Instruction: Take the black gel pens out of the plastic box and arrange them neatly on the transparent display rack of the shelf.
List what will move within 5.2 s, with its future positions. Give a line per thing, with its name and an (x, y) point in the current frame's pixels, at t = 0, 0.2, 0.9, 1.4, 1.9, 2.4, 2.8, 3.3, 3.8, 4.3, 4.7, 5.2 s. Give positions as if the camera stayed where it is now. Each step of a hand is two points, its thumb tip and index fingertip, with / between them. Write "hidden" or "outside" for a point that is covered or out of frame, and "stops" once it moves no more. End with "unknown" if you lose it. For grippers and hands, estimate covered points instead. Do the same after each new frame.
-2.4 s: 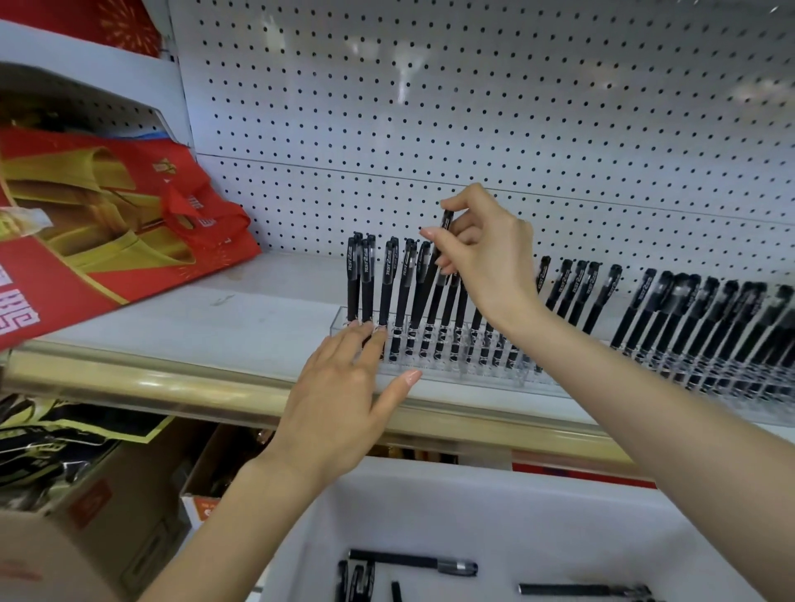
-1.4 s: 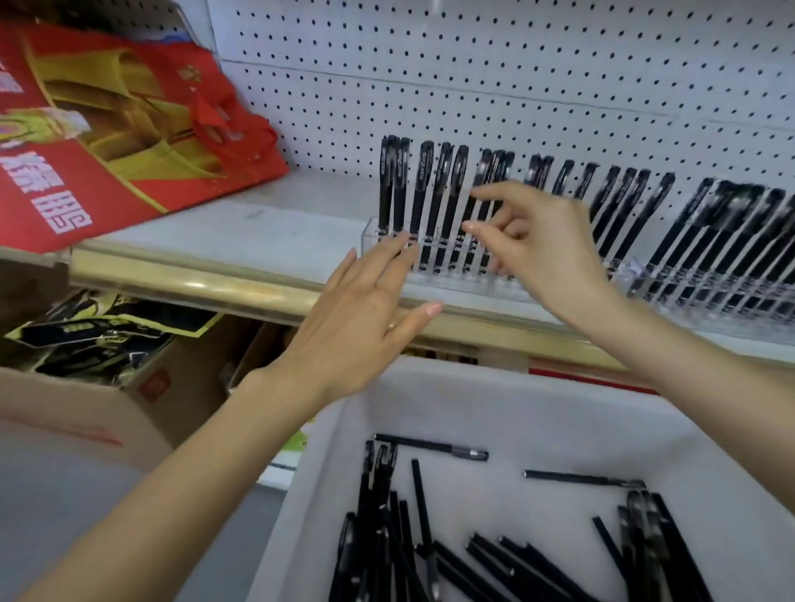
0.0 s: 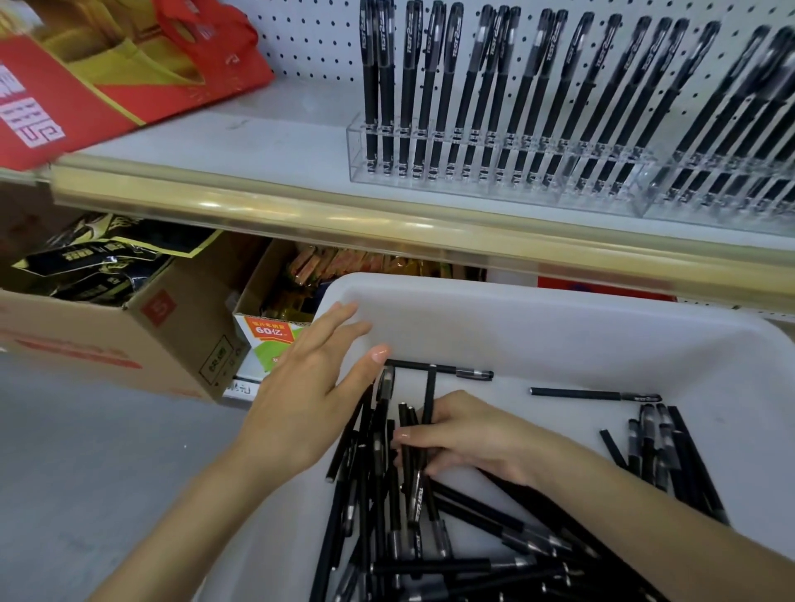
black gel pen: (415, 462) (441, 433) (478, 331) (519, 207) outside (467, 97) (467, 98) (471, 90) (471, 90) (471, 90) (471, 90) hidden
left hand: (387, 344)/(379, 311) (397, 341)/(383, 308) (452, 288)/(446, 305) (469, 269)/(464, 284) (443, 111)/(438, 126) (436, 140)/(431, 120) (437, 135)/(431, 118) (407, 306)/(383, 230) (379, 390)/(343, 297) (373, 389)/(339, 302) (373, 387)/(341, 303) (368, 368)/(352, 304)
right hand: (391, 436)/(394, 443) (414, 412)/(414, 439) (451, 333)/(461, 369) (567, 152)/(537, 168) outside (466, 28)/(481, 12) (469, 31)/outside (450, 324)/(447, 309) (386, 459)/(401, 449) (358, 537)/(374, 525) (356, 526)/(372, 525) (369, 462)/(378, 481)

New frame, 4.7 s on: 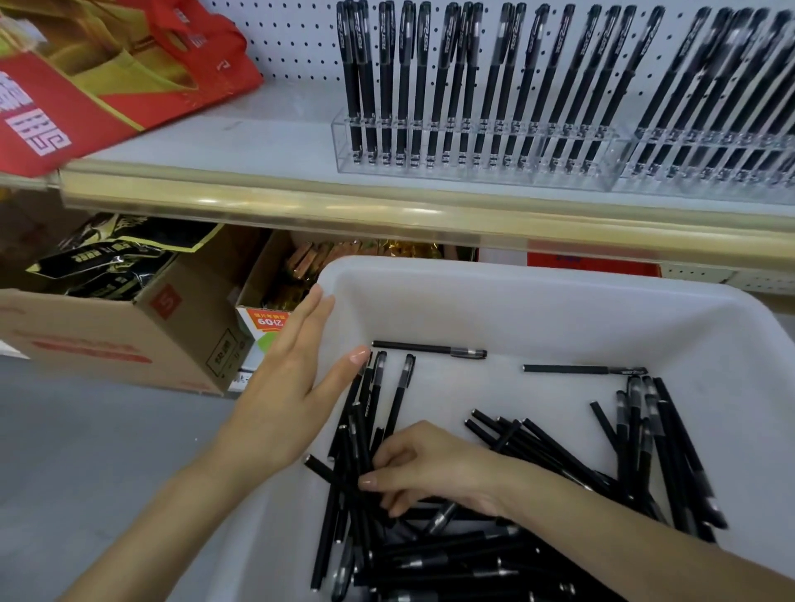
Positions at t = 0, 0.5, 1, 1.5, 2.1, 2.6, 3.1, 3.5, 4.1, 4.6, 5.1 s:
black gel pen: hidden (380, 430) (445, 288) (518, 129) (481, 9) (454, 72) (456, 72) (453, 75) (452, 77) (456, 77) (463, 73)
left hand: (362, 350)/(333, 281) (357, 333)/(343, 281) (418, 260)/(422, 259) (452, 186)/(460, 208) (432, 126)/(426, 107) (426, 135)/(422, 116) (422, 134)/(423, 112) (424, 134)/(423, 109) (424, 133)/(422, 111) (427, 133)/(422, 109) (465, 216)/(457, 159)
right hand: (355, 482)/(370, 481) (365, 426)/(374, 442) (443, 285)/(420, 303) (569, 87)/(544, 97) outside (462, 19)/(465, 2) (459, 14)/(475, 6) (456, 11)/(464, 13) (454, 15)/(464, 6) (465, 13)/outside (494, 176)/(485, 148)

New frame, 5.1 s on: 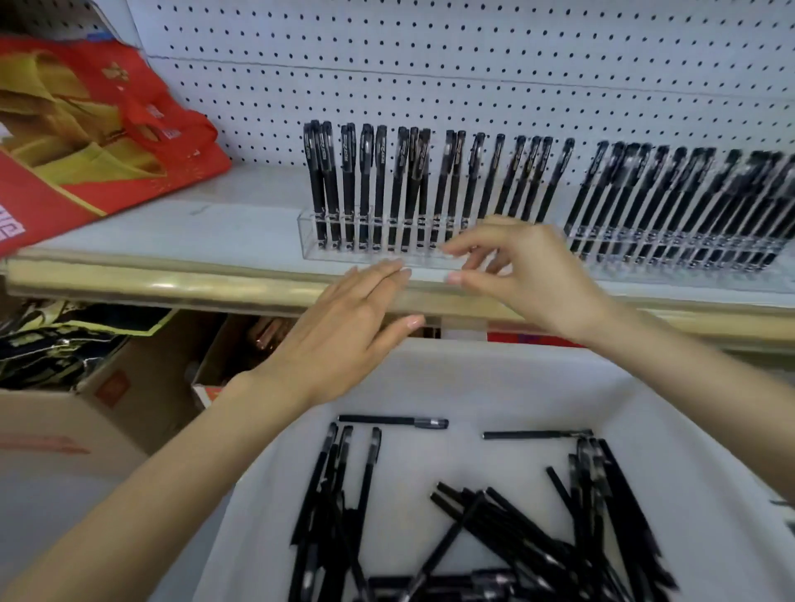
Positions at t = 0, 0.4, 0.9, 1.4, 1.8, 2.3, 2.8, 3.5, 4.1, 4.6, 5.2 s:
black gel pen: hidden hidden (522, 568) (529, 524) (535, 503) (543, 486) (537, 506) (489, 368) (505, 275) (479, 115) (427, 185)
black gel pen: hidden hidden (483, 567) (506, 527) (506, 497) (508, 481) (464, 530) stops
left hand: (423, 316)/(414, 258) (462, 394)/(451, 337) (459, 395)/(446, 347) (457, 390)/(449, 346) (477, 384)/(484, 385) (465, 428)/(461, 435) (472, 459)/(464, 464) (440, 370)/(423, 372) (440, 332)/(434, 325) (414, 232)/(400, 215) (417, 250)/(404, 227)
right hand: (448, 277)/(438, 252) (498, 510)/(487, 468) (490, 597)/(501, 562) (483, 514)/(505, 539) (492, 469)/(485, 480) (502, 455)/(495, 475) (482, 480)/(497, 501) (578, 396)/(554, 394) (550, 231)/(537, 233) (494, 66)/(532, 27) (425, 156)/(442, 133)

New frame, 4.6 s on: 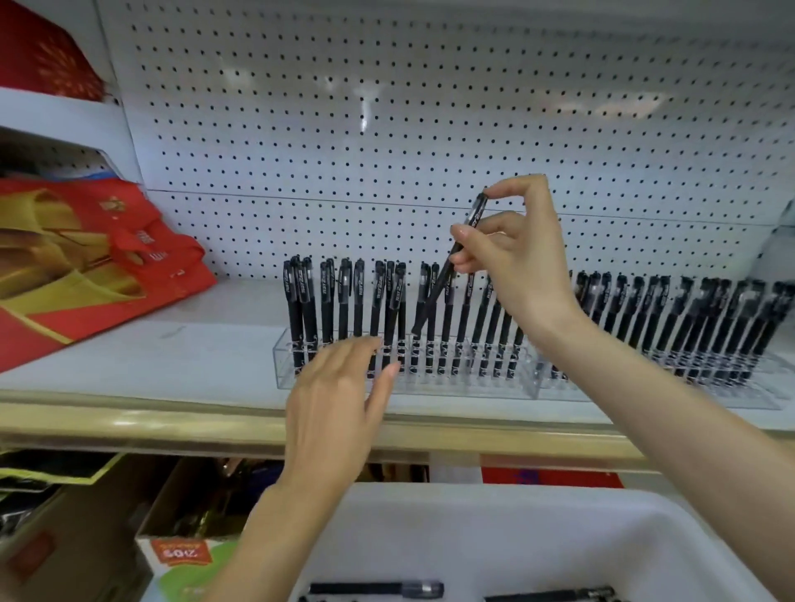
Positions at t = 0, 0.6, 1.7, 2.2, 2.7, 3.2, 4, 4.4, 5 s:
black gel pen: (448, 263) (404, 318) (400, 323) (398, 332) hidden hidden hidden hidden hidden
black gel pen: outside outside outside outside outside outside outside outside (469, 405)
left hand: (391, 366)/(378, 345) (396, 382)/(382, 353) (395, 379)/(385, 334) (427, 478)/(416, 401) (440, 562)/(422, 481) (438, 563)/(418, 483) (436, 555)/(426, 493) (460, 572)/(438, 601) (400, 401)/(405, 462)
right hand: (459, 222)/(489, 193) (401, 289)/(416, 270) (395, 300)/(408, 270) (430, 423)/(429, 383) outside outside outside outside (524, 407)/(514, 411)

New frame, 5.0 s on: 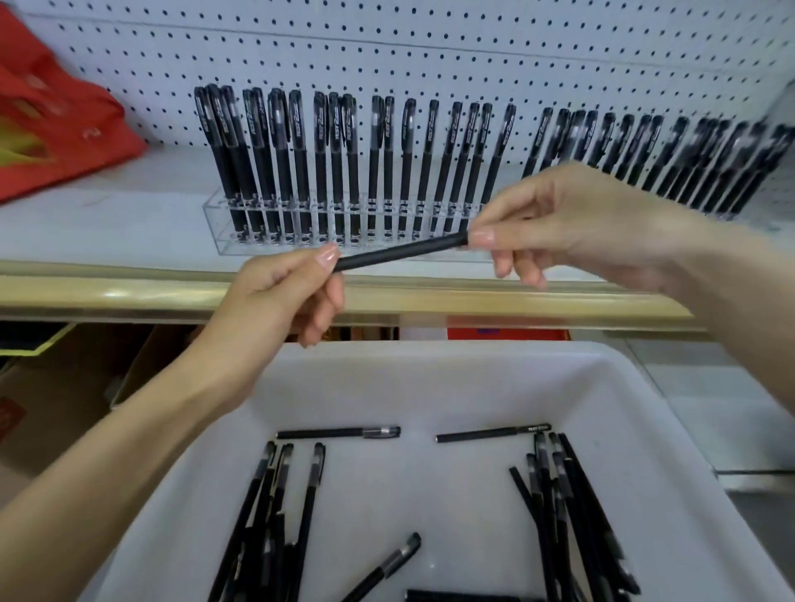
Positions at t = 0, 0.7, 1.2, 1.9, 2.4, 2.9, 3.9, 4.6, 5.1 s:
black gel pen: (416, 248) (381, 84) (346, 125) (344, 144) hidden hidden hidden hidden hidden
black gel pen: hidden hidden hidden hidden hidden hidden (337, 485) (457, 254) (446, 95)
left hand: (335, 240)/(343, 305) (350, 221)/(350, 199) (349, 228)/(351, 198) (349, 235)/(335, 186) (217, 522)/(183, 416) (194, 541)/(184, 477) (217, 498)/(227, 459) (413, 281)/(409, 307) (390, 211)/(372, 197)
right hand: (473, 240)/(465, 252) (403, 54)/(423, 18) (367, 104)/(384, 87) (376, 118)/(368, 76) (318, 515)/(308, 481) (239, 586)/(280, 518) (332, 486)/(308, 507) (470, 215)/(468, 220) (458, 39)/outside

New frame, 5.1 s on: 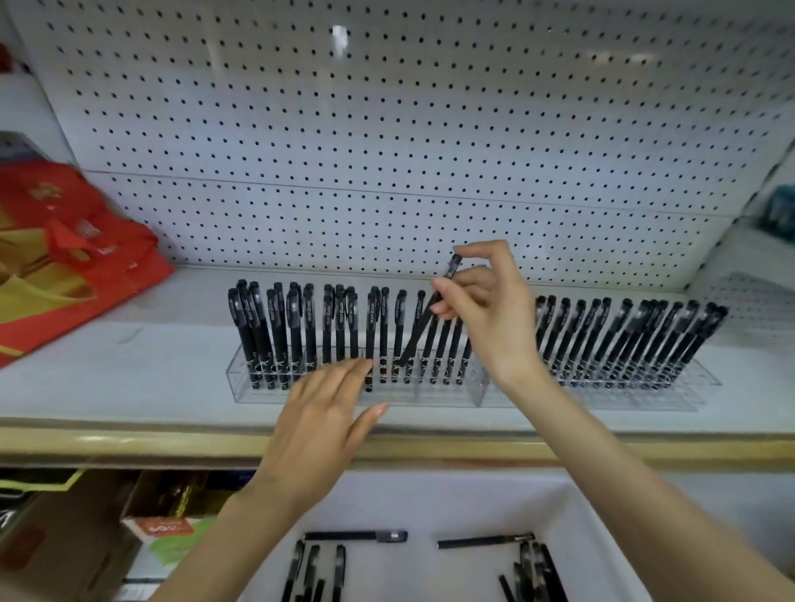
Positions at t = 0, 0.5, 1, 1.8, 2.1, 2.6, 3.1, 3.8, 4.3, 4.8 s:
black gel pen: (429, 310) (392, 336) (387, 342) stops
black gel pen: hidden hidden hidden outside outside outside outside (347, 569) (389, 525) (409, 418)
left hand: (382, 400)/(368, 362) (376, 416)/(370, 357) (377, 414)/(368, 356) outside/(220, 578) outside/(216, 597) outside/(215, 597) outside/(218, 596) outside/(240, 591) (334, 583)/outside (375, 482)/(360, 508)
right hand: (437, 279)/(457, 253) (390, 313)/(395, 299) (387, 320)/(381, 287) outside outside outside outside outside (347, 563)/(332, 566) (433, 375)/(439, 353)

